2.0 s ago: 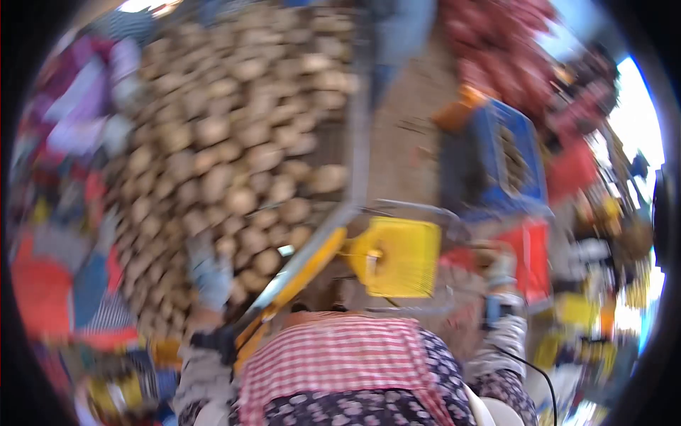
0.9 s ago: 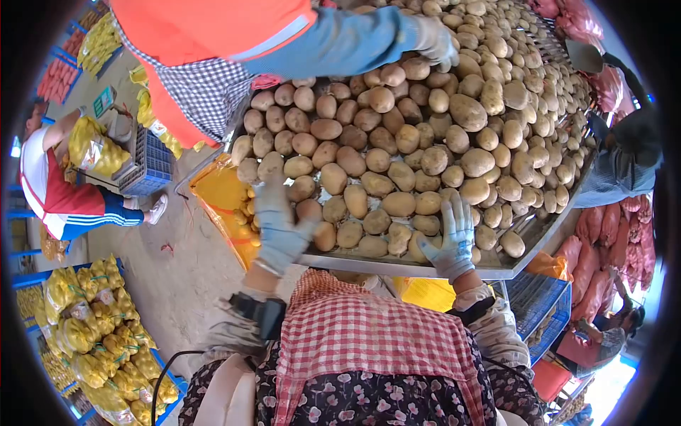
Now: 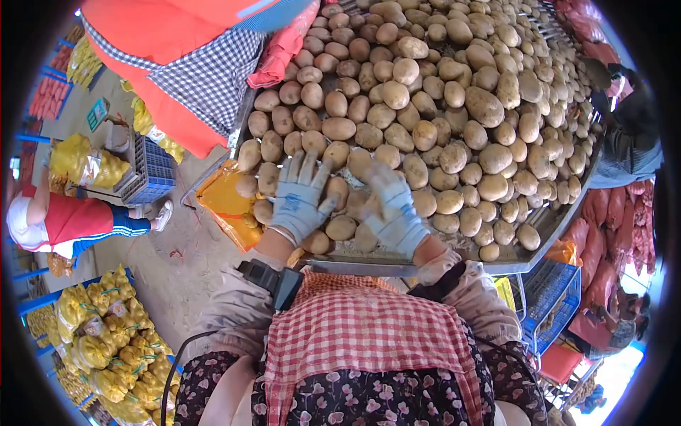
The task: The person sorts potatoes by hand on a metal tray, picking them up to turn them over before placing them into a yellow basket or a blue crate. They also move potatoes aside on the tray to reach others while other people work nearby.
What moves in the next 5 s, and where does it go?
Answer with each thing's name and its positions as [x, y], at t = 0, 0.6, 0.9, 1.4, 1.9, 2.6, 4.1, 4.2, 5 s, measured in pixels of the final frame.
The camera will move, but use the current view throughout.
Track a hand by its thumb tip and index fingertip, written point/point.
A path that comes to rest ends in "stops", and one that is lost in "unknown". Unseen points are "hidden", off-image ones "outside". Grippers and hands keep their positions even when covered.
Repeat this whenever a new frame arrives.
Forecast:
smooth tan potato: hidden hidden hidden hidden hidden hidden [466, 237] [463, 239] [474, 250]
left hand: [327, 197]/[323, 159] [312, 190]/[307, 166] [333, 185]/[339, 158] [350, 187]/[353, 158] [360, 220]/[367, 185] [395, 222]/[404, 204] [479, 240]/[469, 222] [470, 233]/[455, 224] [384, 196]/[386, 162]
right hand: [372, 209]/[374, 175] [418, 231]/[418, 218] [423, 222]/[423, 210] [424, 217]/[423, 195] [383, 220]/[393, 191] [497, 243]/[489, 241] [455, 257]/[477, 218] [451, 259]/[472, 222] [491, 216]/[457, 218]

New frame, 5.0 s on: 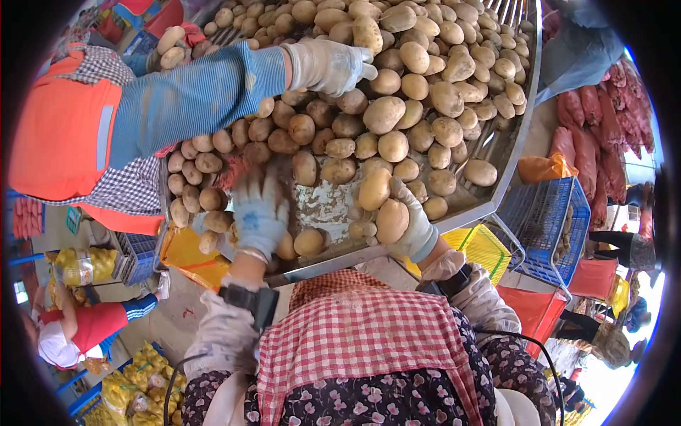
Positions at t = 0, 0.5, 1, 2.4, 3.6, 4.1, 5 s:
large oval potato: [384, 114] [384, 114] [384, 114] [384, 114] [374, 172] [401, 228] [397, 222]
large yellowish potato: [375, 189] [383, 177] [392, 165] [490, 176] hidden hidden hidden
smooth tan potato: [392, 220] [405, 208] [418, 194] hidden hidden hidden hidden
large dirt-marked potato: hidden hidden hidden hidden [449, 178] [430, 184] [412, 184]
left hand: [286, 202]/[273, 171] [320, 207]/[305, 171] [359, 190]/[344, 152] [348, 195]/[339, 163] [350, 149]/[393, 159] [409, 196]/[412, 176] [417, 213]/[403, 157]
right hand: [397, 175]/[357, 194] [397, 163]/[409, 138] [424, 150]/[388, 156] [512, 185]/[476, 169] [472, 155]/[445, 151] [444, 158]/[430, 155] [432, 157]/[415, 148]

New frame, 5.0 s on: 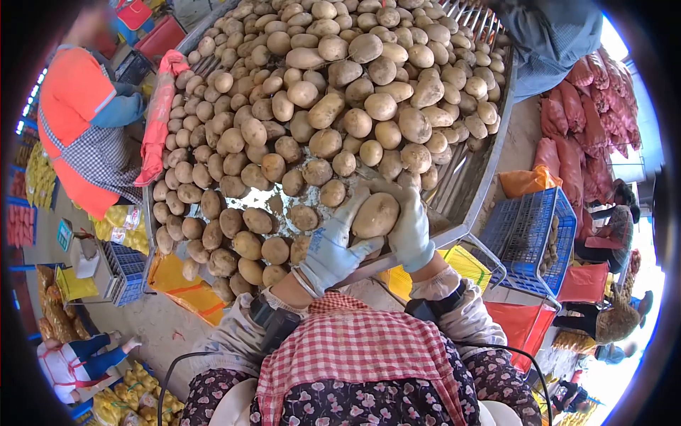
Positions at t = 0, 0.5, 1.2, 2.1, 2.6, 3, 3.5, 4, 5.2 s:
large oval potato: [360, 252] [357, 249] [383, 269] hidden hidden hidden hidden hidden hidden
large dirt-marked potato: [375, 215] [363, 203] [375, 223] hidden hidden hidden hidden hidden hidden
oblong yellow potato: hidden hidden hidden hidden hidden hidden [238, 138] [197, 152] [350, 195]
oval tan potato: hidden hidden hidden hidden hidden hidden hidden [206, 175] [383, 195]
left hand: [380, 243]/[365, 189] [349, 216]/[369, 206] [363, 228]/[372, 211] [270, 238]/[254, 202] [245, 239]/[245, 216] [246, 173]/[226, 144] [207, 145]/[237, 143] [194, 161]/[214, 149] [266, 169]/[264, 135]
right hand: [393, 188]/[378, 179] [408, 180]/[396, 187] [393, 229]/[368, 229] [344, 212]/[357, 182] [294, 206]/[301, 181] [299, 134]/[320, 90] [242, 126]/[263, 80] [280, 145]/[294, 117] [367, 189]/[369, 162]

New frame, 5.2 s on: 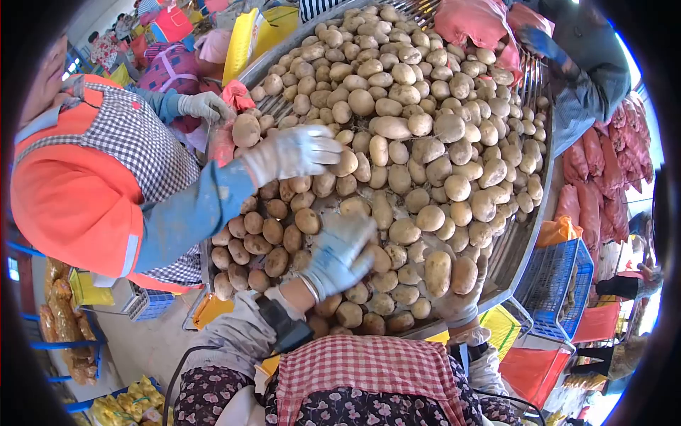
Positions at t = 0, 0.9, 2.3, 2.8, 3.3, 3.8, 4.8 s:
oblong yellow potato: [437, 273] [401, 282] hidden hidden hidden hidden hidden
oval tan potato: [464, 275] [427, 276] hidden hidden hidden hidden hidden
brown oval potato: hidden hidden hidden [465, 269] [452, 284] [450, 281] [446, 284]
left hand: [367, 245]/[368, 213] [372, 237]/[378, 212] [397, 185]/[402, 165] [429, 234]/[434, 198] [377, 247]/[379, 218] [308, 212]/[300, 186] [345, 231]/[341, 201]
right hand: [457, 272]/[450, 242] [447, 254]/[403, 247] [513, 323]/[511, 314] [481, 265]/[468, 253] [462, 271]/[456, 269] [454, 269]/[448, 262] [456, 266]/[444, 262]

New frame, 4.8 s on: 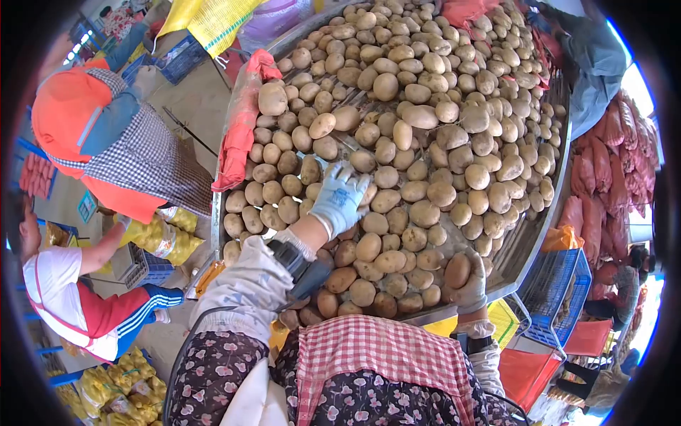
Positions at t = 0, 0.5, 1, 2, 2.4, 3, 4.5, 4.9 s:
brown oval potato: [458, 271] [418, 282] [391, 297] [399, 286] [402, 281] [412, 289] [492, 337] hidden
oblong golden potato: [366, 194] [399, 255] [370, 273] [359, 255] [388, 243] [417, 251] [497, 320] hidden
left hand: [364, 207]/[364, 177] [397, 275]/[407, 235] [351, 263]/[369, 258] [345, 272]/[348, 274] [171, 322]/[187, 309] [351, 294]/[355, 260] [397, 247]/[388, 217] [374, 248]/[362, 217]
right hand: [469, 254]/[457, 249] [418, 253]/[401, 249] [387, 264]/[363, 269] [352, 277]/[366, 240] [415, 248]/[379, 246] [434, 276]/[411, 260] [529, 323]/[524, 317] [419, 223]/[425, 198]

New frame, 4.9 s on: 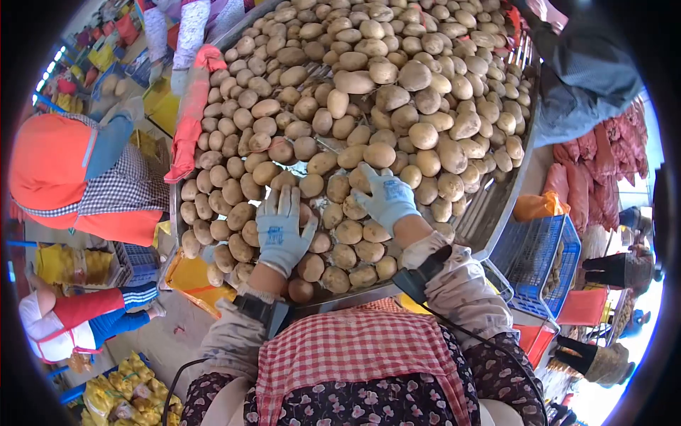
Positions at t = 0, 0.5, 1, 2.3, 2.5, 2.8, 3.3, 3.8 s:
plump pinkish-tan potato: [379, 155] [391, 186] [476, 250] hidden hidden hidden hidden hidden
round pale potato: [422, 135] [422, 135] [422, 135] [432, 207] [418, 247] [459, 272] hidden hidden
round tan potato: hidden hidden hidden [396, 191] [408, 205] [457, 234] hidden hidden
left hand: [313, 221]/[297, 189] [325, 200]/[312, 167] [351, 242]/[359, 216] [378, 171]/[404, 193] [398, 186]/[397, 183] [412, 214]/[416, 195] [392, 249]/[393, 205] [334, 238]/[325, 216]
right hand: [358, 190]/[363, 163] [419, 162]/[376, 163] [480, 258]/[485, 222] [445, 183]/[425, 174] [430, 207]/[406, 202] [477, 236]/[445, 232] [478, 247]/[493, 228] [399, 235]/[399, 211]

